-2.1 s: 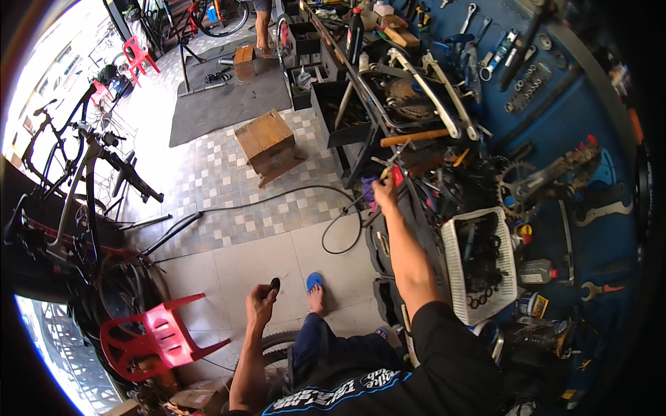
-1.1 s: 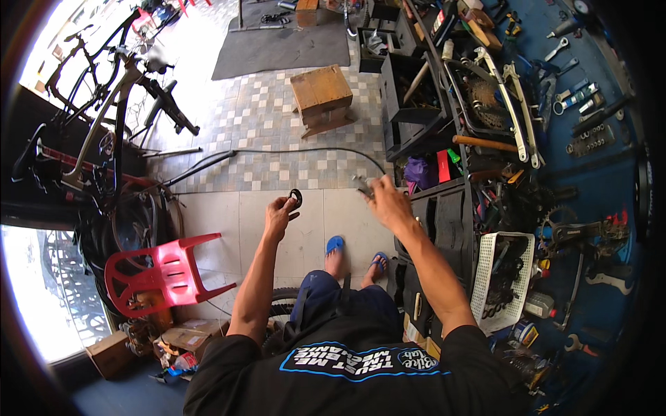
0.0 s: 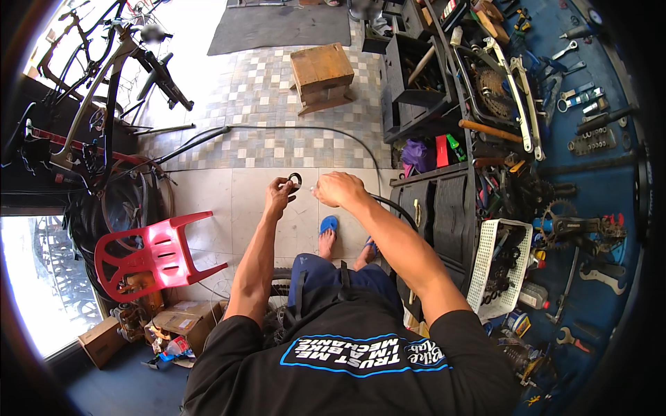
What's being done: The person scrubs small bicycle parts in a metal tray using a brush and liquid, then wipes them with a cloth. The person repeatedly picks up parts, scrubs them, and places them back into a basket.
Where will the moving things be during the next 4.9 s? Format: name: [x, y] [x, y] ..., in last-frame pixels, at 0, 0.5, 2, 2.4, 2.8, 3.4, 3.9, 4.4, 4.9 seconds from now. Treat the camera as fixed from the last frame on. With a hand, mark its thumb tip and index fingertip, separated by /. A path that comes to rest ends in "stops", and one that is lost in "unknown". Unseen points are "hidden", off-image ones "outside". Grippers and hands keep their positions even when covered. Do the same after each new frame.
black ring-shaped bearing cup: [295, 181] [297, 179] [306, 180] [303, 172] [303, 173] [304, 171] [323, 166] [331, 167] [312, 164]
air blow gun with black hose: [315, 188] [317, 183] [326, 181] [329, 181] [327, 188] [329, 180] [348, 157] [346, 155] [342, 183]
left hand: [291, 180]/[291, 181] [298, 184]/[295, 180] [303, 190]/[303, 186] [297, 172]/[299, 175] [297, 173]/[299, 175] [298, 173]/[298, 171] [316, 182]/[322, 174] [319, 177]/[324, 175] [309, 171]/[311, 170]
right hand: [319, 190]/[328, 190] [317, 188]/[328, 188] [328, 188]/[337, 187] [330, 184]/[341, 185] [332, 190]/[339, 190] [334, 182]/[341, 185] [334, 164]/[338, 176] [333, 170]/[338, 172] [342, 194]/[355, 188]

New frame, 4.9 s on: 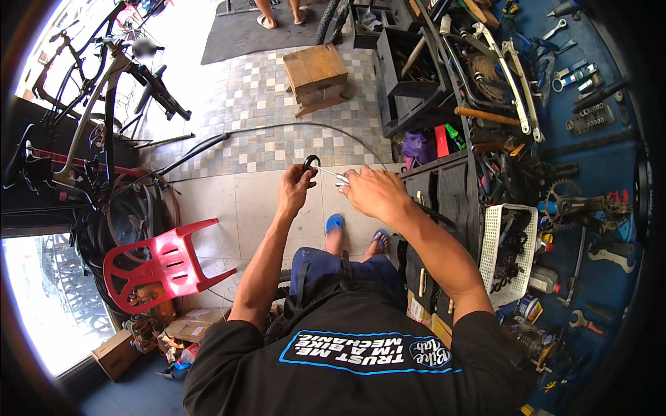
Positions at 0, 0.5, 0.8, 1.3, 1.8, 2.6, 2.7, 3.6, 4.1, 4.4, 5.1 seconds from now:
black ring-shaped bearing cup: [311, 163] [310, 168] [309, 169] [307, 169] [302, 170] [298, 169] [300, 170] [302, 167] [304, 173] [299, 172] [306, 176]
air blow gun with black hose: [341, 179] [334, 173] [333, 173] [335, 170] [337, 179] [327, 184] [329, 181] [328, 172] [323, 184] [322, 187] [332, 179]
left hand: [309, 171]/[311, 169] [309, 175]/[307, 171] [306, 176]/[305, 171] [302, 171]/[305, 171] [296, 172]/[299, 172] [295, 173]/[294, 174] [295, 173]/[296, 174] [300, 172]/[301, 168] [297, 172]/[299, 165] [295, 174]/[296, 168] [301, 175]/[304, 172]
right hand: [342, 190]/[355, 183] [334, 184]/[347, 183] [333, 183]/[347, 182] [336, 177]/[351, 179] [336, 188]/[347, 190] [330, 192]/[342, 192] [331, 189]/[343, 191] [329, 180]/[343, 181] [326, 189]/[338, 188] [324, 192]/[338, 192] [332, 188]/[345, 188]

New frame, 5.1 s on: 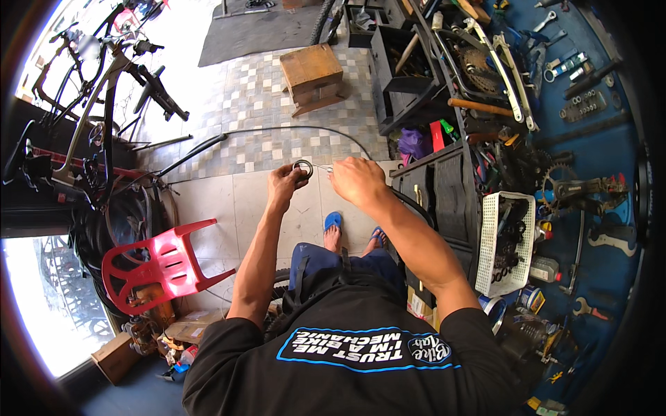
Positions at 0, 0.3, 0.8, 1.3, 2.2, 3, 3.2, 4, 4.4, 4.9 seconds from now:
black ring-shaped bearing cup: [303, 168] [309, 165] [399, 193] [510, 247] [505, 273] [510, 277] [510, 277] [510, 277] [510, 277] hidden
air blow gun with black hose: [329, 170] [339, 178] [424, 271] [424, 309] [430, 308] [448, 302] [446, 290] [437, 331] [430, 334] hidden
left hand: [298, 168]/[301, 166] [305, 165]/[306, 164] [400, 188]/[390, 189] [501, 242]/[499, 232] [502, 266]/[504, 263] [512, 254]/[514, 249] [503, 269]/[512, 263] [478, 355]/[484, 352] [482, 350]/[486, 345] [474, 339]/[490, 318]
right hand: [329, 178]/[341, 178] [346, 183]/[355, 187] [418, 283]/[426, 271] [419, 322]/[426, 310] [419, 326]/[430, 309] [450, 298]/[446, 298] [445, 288]/[441, 290] [435, 329]/[429, 329] [425, 339]/[424, 336] [473, 362]/[476, 357]

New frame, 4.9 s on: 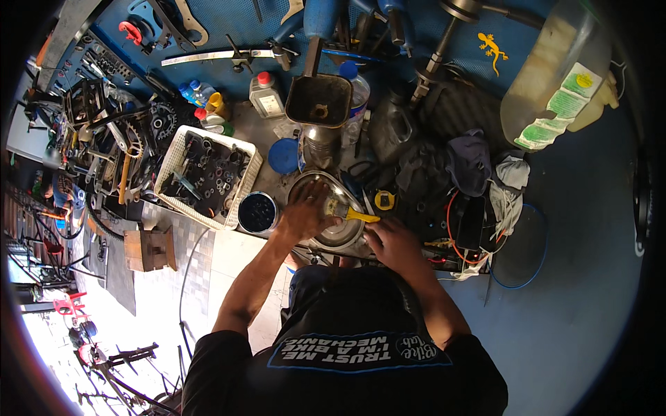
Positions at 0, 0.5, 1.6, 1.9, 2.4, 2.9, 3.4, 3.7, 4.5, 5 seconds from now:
yellow-handled brush: [357, 215] [356, 220] [372, 221] [374, 223] [371, 224] [370, 227] [364, 235] [362, 236] [353, 233] [348, 229]
left hand: [340, 222]/[326, 186] [341, 224]/[321, 188] [345, 218]/[330, 187] [340, 214]/[324, 184] [333, 209]/[322, 185] [327, 193]/[316, 175] [322, 187]/[323, 178] [319, 188]/[321, 176] [326, 188]/[332, 170] [221, 192]/[220, 185]
right hand: [366, 238]/[368, 227] [369, 232]/[362, 215] [384, 233]/[381, 217] [386, 234]/[382, 218] [384, 235]/[379, 220] [384, 237]/[378, 223] [378, 244]/[372, 230] [377, 244]/[371, 229] [369, 240]/[364, 227] [364, 238]/[361, 224]

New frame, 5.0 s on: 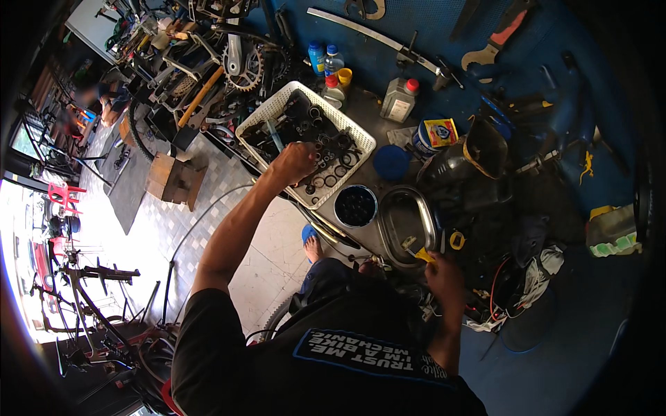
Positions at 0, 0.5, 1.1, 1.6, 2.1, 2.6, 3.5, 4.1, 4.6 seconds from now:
small metal ring: [313, 156] [292, 183] hidden hidden hidden hidden hidden hidden hidden
left hand: [313, 166]/[315, 159] [293, 166]/[301, 164] [406, 220]/[402, 214] [401, 211]/[402, 202] [397, 203]/[402, 195] [408, 205]/[410, 199] [296, 169]/[294, 170] [317, 160]/[318, 156] [396, 215]/[392, 210]

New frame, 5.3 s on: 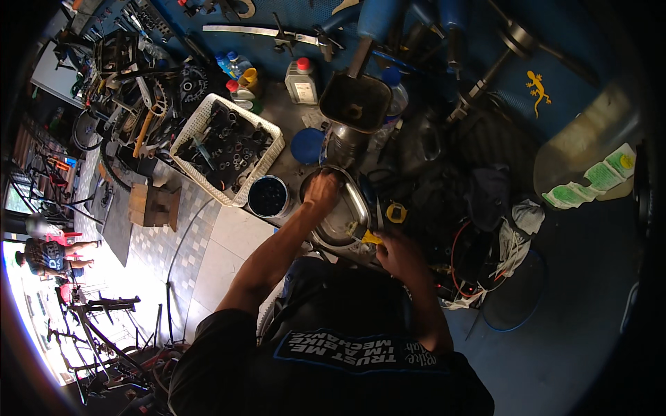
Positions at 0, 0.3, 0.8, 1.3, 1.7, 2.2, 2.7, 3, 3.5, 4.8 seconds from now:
yellow-handled brush: [368, 237] [369, 237] [367, 237] [366, 234] [350, 233] [357, 237] [366, 236] stops
small metal ring: hidden hidden hidden [258, 167] [230, 186] hidden hidden hidden hidden hidden
left hand: [334, 187]/[338, 179] [337, 188]/[338, 181] [340, 184]/[343, 172] [264, 170]/[264, 163] [230, 172]/[231, 170] [227, 163]/[228, 163] [330, 200]/[325, 199] [332, 188]/[333, 183] [335, 186]/[337, 178] [339, 182]/[338, 173]
right hand: [379, 247]/[377, 233] [378, 249]/[377, 232] [376, 248]/[375, 233] [376, 245]/[376, 230] [361, 245]/[362, 230] [366, 249]/[368, 233] [374, 250]/[375, 233] stops

